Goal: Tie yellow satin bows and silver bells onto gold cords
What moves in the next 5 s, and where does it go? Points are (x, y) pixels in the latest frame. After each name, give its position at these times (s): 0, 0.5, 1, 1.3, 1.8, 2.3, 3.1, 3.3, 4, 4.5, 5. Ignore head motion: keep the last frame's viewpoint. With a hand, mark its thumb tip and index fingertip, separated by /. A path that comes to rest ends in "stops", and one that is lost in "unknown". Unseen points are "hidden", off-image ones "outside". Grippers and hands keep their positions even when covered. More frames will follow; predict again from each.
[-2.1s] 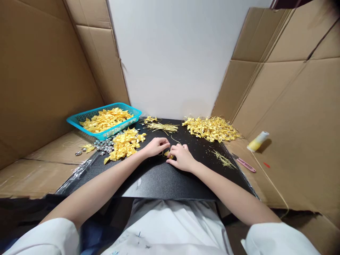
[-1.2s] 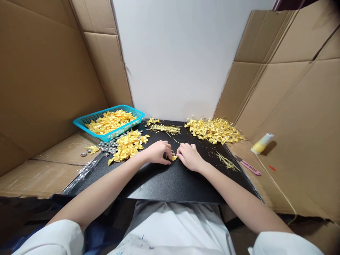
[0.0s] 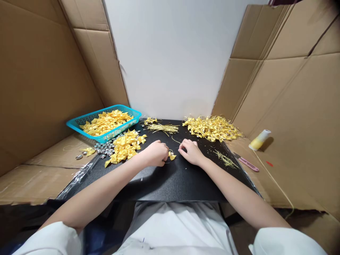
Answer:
yellow satin bow: (172, 156) (173, 157) (172, 156) (172, 156) (172, 156) (172, 156) (174, 157) (176, 155) (174, 149) (175, 150) (177, 147)
small silver bell: (171, 152) hidden hidden hidden hidden hidden hidden hidden (178, 154) (177, 156) (175, 157)
gold cord: hidden hidden (163, 161) (159, 158) (170, 150) (180, 143) (186, 128) (188, 129) (190, 159) stops
left hand: (162, 162)/(163, 163) (164, 163)/(165, 163) (165, 160)/(165, 161) (166, 155)/(169, 157) (177, 142)/(176, 142) (169, 149)/(178, 143) (172, 157)/(171, 154) (174, 157)/(173, 156) (175, 150)/(177, 152) (175, 145)/(175, 145) (177, 150)/(174, 150)
right hand: (179, 150)/(180, 151) (179, 150)/(180, 152) (179, 149)/(180, 151) (178, 150)/(179, 152) (175, 146)/(174, 147) (186, 120)/(184, 120) (203, 76)/(200, 76) (213, 72)/(207, 73) (181, 144)/(181, 145) (179, 148)/(178, 148) (182, 146)/(183, 150)

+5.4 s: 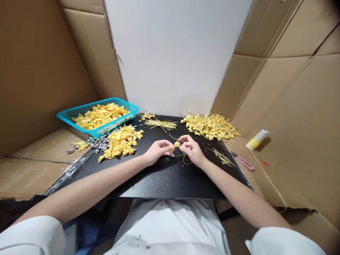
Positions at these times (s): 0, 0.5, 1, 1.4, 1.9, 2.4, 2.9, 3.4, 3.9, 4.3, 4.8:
gold cord: (185, 160) (184, 161) (183, 161) (183, 162) (182, 161) (180, 161) (178, 161) (180, 161) (181, 162) (182, 132) (197, 116)
right hand: (179, 147)/(184, 154) (178, 150)/(183, 156) (177, 150)/(182, 157) (177, 150)/(182, 157) (177, 150)/(182, 157) (176, 149)/(180, 156) (175, 148)/(177, 154) (174, 155)/(177, 146) (175, 146)/(175, 148) (195, 107)/(195, 111) (219, 68)/(223, 72)

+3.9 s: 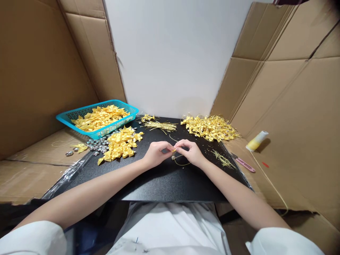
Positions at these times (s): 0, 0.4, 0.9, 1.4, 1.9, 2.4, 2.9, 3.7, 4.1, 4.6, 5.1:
yellow satin bow: (175, 149) (175, 147) (175, 149) (176, 150) (176, 150) (176, 147) (173, 144) (177, 156) stops
gold cord: (181, 164) (183, 133) (197, 118) (199, 123) (191, 137) (181, 144) (179, 146) (192, 145) (190, 131) (192, 130) (193, 127)
left hand: (174, 151)/(173, 154) (173, 148)/(170, 150) (174, 151)/(168, 151) (174, 151)/(175, 152) (176, 151)/(175, 154) (174, 149)/(174, 152) (173, 147)/(172, 149) (175, 156)/(176, 157) (172, 156)/(177, 158) (173, 160)/(177, 161) (173, 158)/(177, 158)
right hand: (175, 148)/(175, 150) (195, 109)/(195, 113) (218, 70)/(222, 75) (226, 82)/(228, 85) (215, 101)/(217, 106) (180, 141)/(182, 148) (178, 142)/(179, 149) (209, 90)/(209, 102) (210, 83)/(211, 87) (209, 85)/(211, 86) (213, 78)/(215, 80)

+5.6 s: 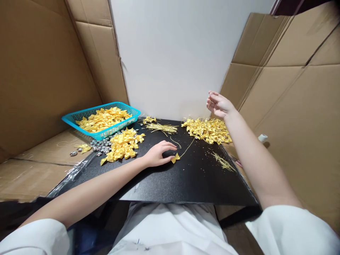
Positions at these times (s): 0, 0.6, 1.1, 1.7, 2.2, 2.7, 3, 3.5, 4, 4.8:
yellow satin bow: (175, 158) (176, 158) (173, 175) (178, 185) (175, 184) stops
gold cord: (192, 142) (194, 130) (186, 143) (180, 153) (180, 159) (178, 159) (179, 158) (179, 160) stops
left hand: (174, 157)/(178, 152) (174, 161)/(178, 164) (172, 178)/(172, 180) (177, 192)/(176, 190) (176, 179)/(179, 174) (163, 145)/(162, 139) (171, 144)/(168, 152) (175, 147)/(175, 146) (175, 147)/(175, 147) (178, 148)/(177, 148)
right hand: (209, 95)/(210, 93) (216, 86)/(218, 85) (200, 109)/(202, 108) (181, 126)/(183, 126) (165, 137)/(167, 136) (180, 140)/(180, 142) (184, 153)/(185, 157) (177, 145)/(180, 146) (177, 146)/(179, 146) (177, 147)/(182, 148)

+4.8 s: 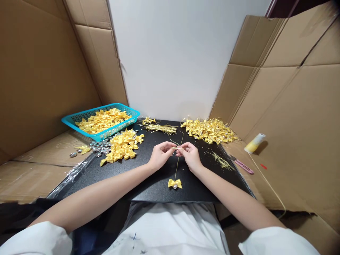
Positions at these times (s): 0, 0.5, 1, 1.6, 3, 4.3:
right hand: (176, 147)/(181, 148) (176, 147)/(181, 149) (180, 149)/(182, 155) (179, 151)/(179, 156) (178, 152)/(182, 158) (179, 153)/(182, 159)

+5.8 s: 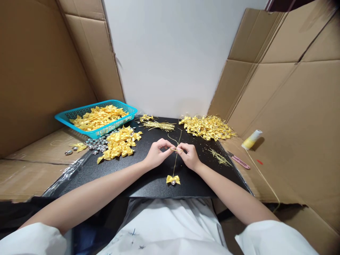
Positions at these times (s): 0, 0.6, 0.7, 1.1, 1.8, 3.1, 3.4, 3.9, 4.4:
yellow satin bow: (173, 179) (175, 179) (176, 177) (178, 165) (177, 162) (181, 157) (180, 157) (180, 156) (177, 159)
small silver bell: (173, 183) (173, 183) (175, 181) hidden hidden hidden (181, 162) hidden hidden
gold cord: (176, 157) (176, 155) (176, 155) (177, 148) (178, 145) (179, 144) stops
left hand: (175, 148)/(173, 151) (172, 184)/(169, 175) (172, 185)/(169, 179) (175, 172)/(171, 169) (181, 168)/(177, 165) (178, 159)/(179, 159) (184, 162)/(180, 161) (182, 159)/(178, 161) (175, 161)/(176, 164)
right hand: (176, 149)/(177, 155) (177, 150)/(180, 156) (177, 151)/(180, 156) (181, 164)/(183, 170) (181, 163)/(184, 169) (185, 158)/(185, 165) (183, 158)/(184, 165) (183, 160)/(188, 169) (180, 157)/(179, 163)

